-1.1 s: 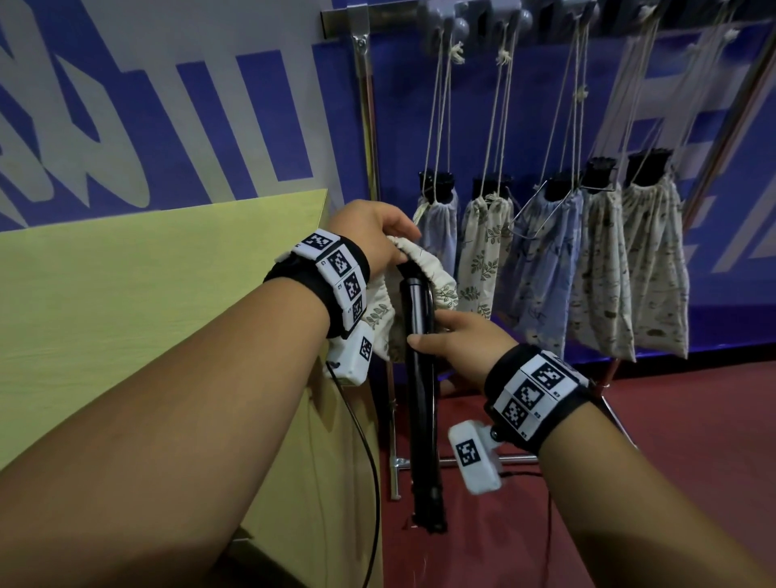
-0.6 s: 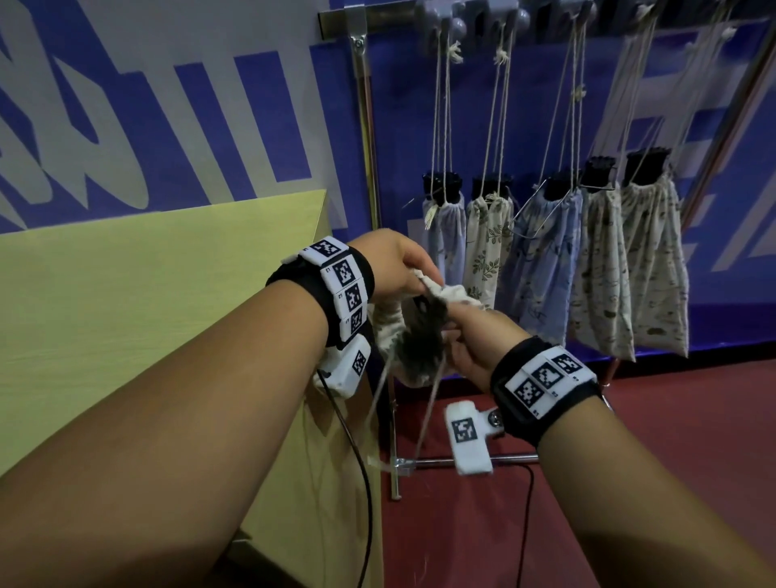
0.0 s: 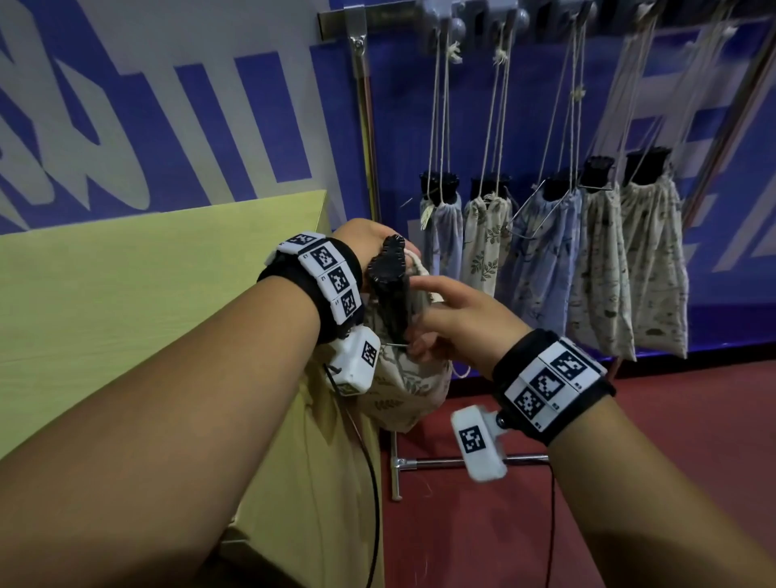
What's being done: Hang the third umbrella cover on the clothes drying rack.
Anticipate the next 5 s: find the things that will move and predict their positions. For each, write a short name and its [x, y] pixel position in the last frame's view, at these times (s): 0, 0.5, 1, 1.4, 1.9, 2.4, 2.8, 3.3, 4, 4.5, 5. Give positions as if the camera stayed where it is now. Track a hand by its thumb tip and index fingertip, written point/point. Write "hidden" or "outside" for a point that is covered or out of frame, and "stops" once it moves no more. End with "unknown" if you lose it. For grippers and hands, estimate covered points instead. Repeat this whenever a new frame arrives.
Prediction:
cream leaf-print drawstring bag: [406, 376] [415, 356] [416, 354] [417, 366] [416, 350] [439, 364] [442, 370] [445, 367] [411, 358] [443, 374] [421, 381]
black folded rod with wire loop: [390, 291] [426, 277] [430, 266] [434, 275] [433, 265] [438, 275] [432, 287] [430, 307] [451, 331] [454, 329] [443, 335]
left hand: [398, 255]/[408, 252] [413, 267]/[431, 263] [450, 269]/[452, 234] [448, 269]/[446, 239] [440, 278]/[437, 248] [453, 284]/[436, 249] [410, 327]/[435, 278] [410, 299]/[406, 299] [387, 262]/[396, 252] [385, 250]/[416, 243] [414, 242]/[426, 215]
right hand: [414, 326]/[405, 290] [423, 297]/[432, 291] [448, 294]/[449, 278] [441, 331]/[452, 337] [465, 282]/[455, 292] [468, 284]/[457, 297] [467, 291]/[462, 301] [473, 292]/[471, 306] [474, 319]/[484, 339] [471, 283]/[467, 293] [466, 289]/[448, 252]

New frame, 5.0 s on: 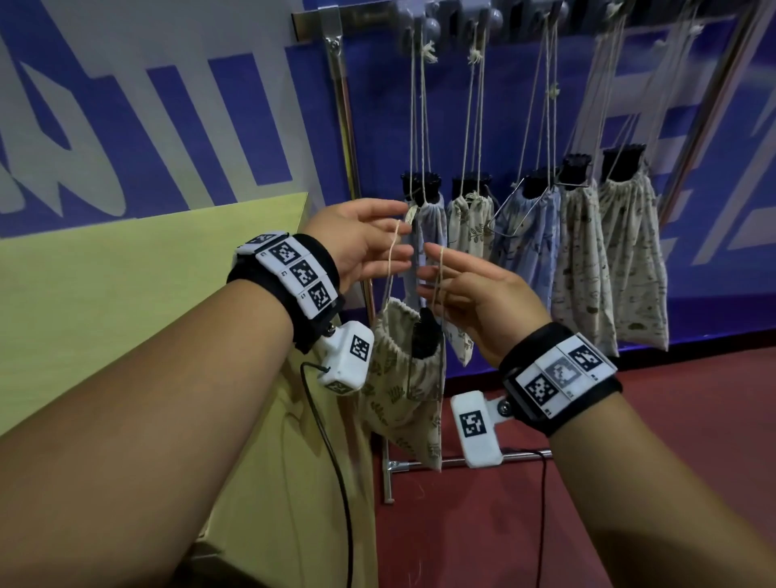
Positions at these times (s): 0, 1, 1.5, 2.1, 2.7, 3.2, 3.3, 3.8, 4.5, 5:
cream leaf-print drawstring bag: [405, 382] [400, 384] [415, 361] [426, 415] [455, 443] [638, 517] [704, 519] outside outside [756, 235]
black folded rod with wire loop: [426, 335] [438, 318] [444, 319] [441, 348] [475, 383] [644, 380] [705, 364] outside outside [758, 126]
left hand: [394, 242]/[406, 215] [400, 193]/[354, 233] [384, 186]/[346, 228] [430, 220]/[405, 258] [503, 255]/[468, 268] [692, 164]/[675, 211] outside/[728, 188] outside outside outside/[768, 18]
right hand: [447, 288]/[428, 251] [482, 278]/[469, 258] [500, 284]/[483, 270] [464, 247]/[456, 249] [508, 225]/[456, 269] [679, 163]/[675, 188] [749, 155]/[740, 168] outside outside outside

